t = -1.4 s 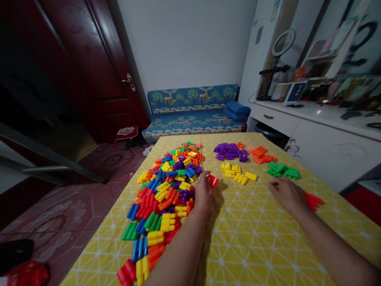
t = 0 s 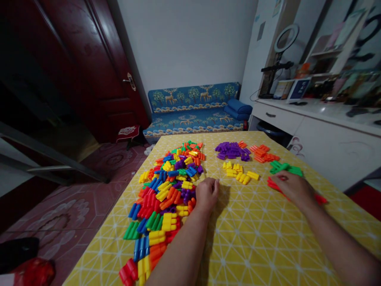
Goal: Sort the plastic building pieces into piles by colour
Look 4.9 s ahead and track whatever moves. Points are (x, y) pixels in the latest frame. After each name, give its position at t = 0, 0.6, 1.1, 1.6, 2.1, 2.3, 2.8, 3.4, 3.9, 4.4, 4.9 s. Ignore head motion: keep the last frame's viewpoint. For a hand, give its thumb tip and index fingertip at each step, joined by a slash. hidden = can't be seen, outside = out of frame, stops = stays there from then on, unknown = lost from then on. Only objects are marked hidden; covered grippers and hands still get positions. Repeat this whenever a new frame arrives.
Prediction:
red building piece: (274, 185) (279, 188) (285, 191) stops
blue building piece: hidden hidden (221, 199) (225, 192) (225, 193) (233, 203) (242, 202) (254, 201) stops
green building piece: hidden (191, 170) (191, 170) (191, 170) (191, 170) (191, 170) (200, 171) (209, 173) (246, 172) (270, 177) (294, 183)
left hand: (217, 180)/(218, 189) (203, 183)/(205, 173) (212, 184)/(219, 182) (222, 184)/(221, 185) (219, 185)/(222, 186) (219, 184)/(221, 187) (204, 177)/(201, 165) (209, 181)/(216, 176) (221, 183)/(223, 185) (208, 180)/(206, 170) (211, 177)/(214, 173)
right hand: (270, 178)/(272, 181) (249, 187)/(247, 183) (220, 193)/(214, 178) (229, 189)/(223, 182) (227, 193)/(223, 190) (235, 198)/(231, 199) (222, 198)/(221, 201) (223, 191)/(220, 180) (246, 173)/(246, 169) (285, 176)/(288, 173) (216, 199)/(213, 199)

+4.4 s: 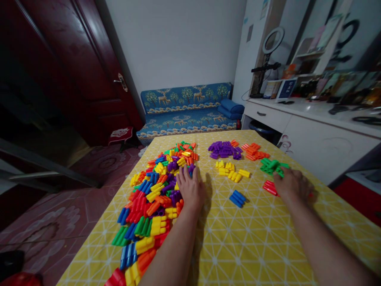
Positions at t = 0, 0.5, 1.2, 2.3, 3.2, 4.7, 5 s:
green building piece: (258, 174) (280, 178) stops
blue building piece: hidden (204, 174) (214, 190) (233, 193) stops
yellow building piece: hidden hidden (191, 182) (208, 183) (244, 164) hidden hidden
left hand: (200, 180)/(198, 170) (203, 177)/(206, 172) (212, 181)/(212, 176) (206, 177)/(208, 173) (206, 180)/(210, 177) (205, 181)/(202, 177) (204, 178)/(207, 174)
right hand: (274, 173)/(277, 169) (209, 198)/(205, 199) (214, 191)/(210, 179) (214, 191)/(209, 175) (247, 165)/(246, 163) (213, 183)/(209, 184) (213, 184)/(209, 182)

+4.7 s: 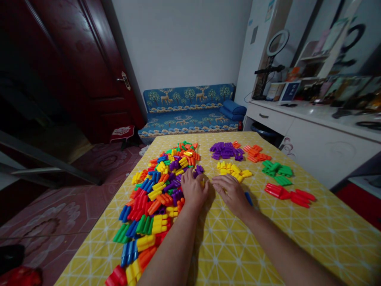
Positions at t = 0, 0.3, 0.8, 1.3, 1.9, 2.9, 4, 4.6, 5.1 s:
purple building piece: (199, 169) (199, 172) (219, 183) (234, 151) hidden hidden hidden hidden hidden
purple building piece: hidden hidden (200, 168) (200, 168) (200, 168) (201, 173) (219, 187) (231, 161) hidden
left hand: (207, 181)/(203, 177) (206, 178)/(209, 175) (213, 184)/(216, 181) (210, 185)/(212, 176) (211, 184)/(210, 172) (202, 179)/(202, 175) (213, 182)/(216, 182) (203, 185)/(200, 179) (198, 182)/(197, 177)
right hand: (215, 184)/(211, 185) (215, 185)/(211, 183) (220, 181)/(217, 177) (229, 154)/(231, 148) (230, 190)/(231, 190) (215, 194)/(208, 182) (220, 190)/(214, 179) (229, 163)/(228, 161) (208, 183)/(207, 171)

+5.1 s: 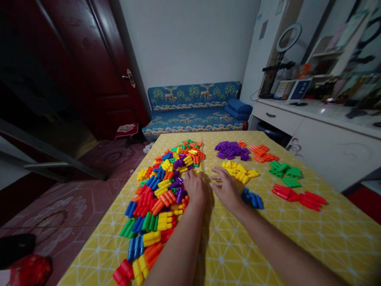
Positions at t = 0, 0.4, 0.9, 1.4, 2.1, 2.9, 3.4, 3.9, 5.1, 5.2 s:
yellow building piece: hidden (200, 173) (206, 174) (218, 178) (255, 170) hidden hidden hidden hidden hidden
yellow building piece: hidden hidden hidden hidden (201, 173) (225, 171) hidden hidden hidden hidden
purple building piece: hidden hidden (190, 175) (190, 175) (190, 175) (190, 175) (201, 175) (211, 174) hidden hidden
left hand: (203, 181)/(202, 175) (202, 174)/(202, 168) (204, 171)/(208, 170) (209, 173)/(212, 183) (199, 174)/(205, 168) (216, 177)/(217, 176) (202, 180)/(198, 170) (213, 175)/(211, 167) (205, 176)/(207, 168) (203, 178)/(203, 167)
right hand: (214, 182)/(212, 170) (214, 187)/(213, 172) (214, 183)/(215, 170) (221, 179)/(219, 176) (256, 173)/(253, 166) (229, 172)/(229, 169) (247, 167)/(249, 164) (217, 182)/(211, 172) (212, 180)/(214, 171) (210, 186)/(211, 179)

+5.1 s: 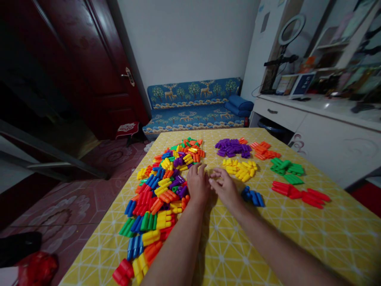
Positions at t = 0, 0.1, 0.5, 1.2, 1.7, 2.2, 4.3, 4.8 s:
left hand: (205, 174)/(207, 166) (203, 176)/(203, 166) (202, 169)/(200, 160) (200, 164)/(201, 164) (208, 177)/(210, 169) (209, 183)/(214, 173) (214, 186)/(214, 178) (214, 187)/(214, 178)
right hand: (212, 178)/(214, 169) (210, 184)/(211, 177) (212, 182)/(212, 176) (211, 182)/(212, 174) (215, 179)/(214, 170) (211, 182)/(211, 177) (245, 139)/(252, 140) unknown

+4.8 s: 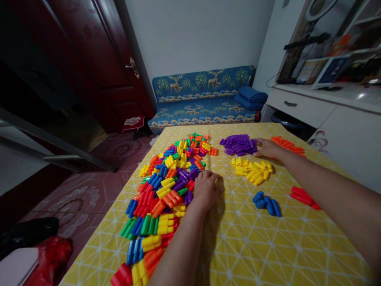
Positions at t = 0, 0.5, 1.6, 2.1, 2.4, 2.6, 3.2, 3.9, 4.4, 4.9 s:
bunch of orange building pieces: (288, 146) (280, 146) (293, 152) stops
yellow building piece: hidden hidden hidden (203, 171) (214, 182) (221, 186) (266, 168) hidden hidden hidden
purple building piece: hidden hidden hidden hidden hidden hidden hidden (230, 194) (233, 175) hidden
left hand: (221, 188)/(221, 178) (220, 188)/(221, 179) (217, 187)/(221, 179) (207, 169)/(204, 161) (217, 175)/(219, 171) (220, 187)/(226, 172) (207, 177)/(212, 168) (231, 185)/(228, 172) (216, 175)/(219, 172) (206, 178)/(207, 169)

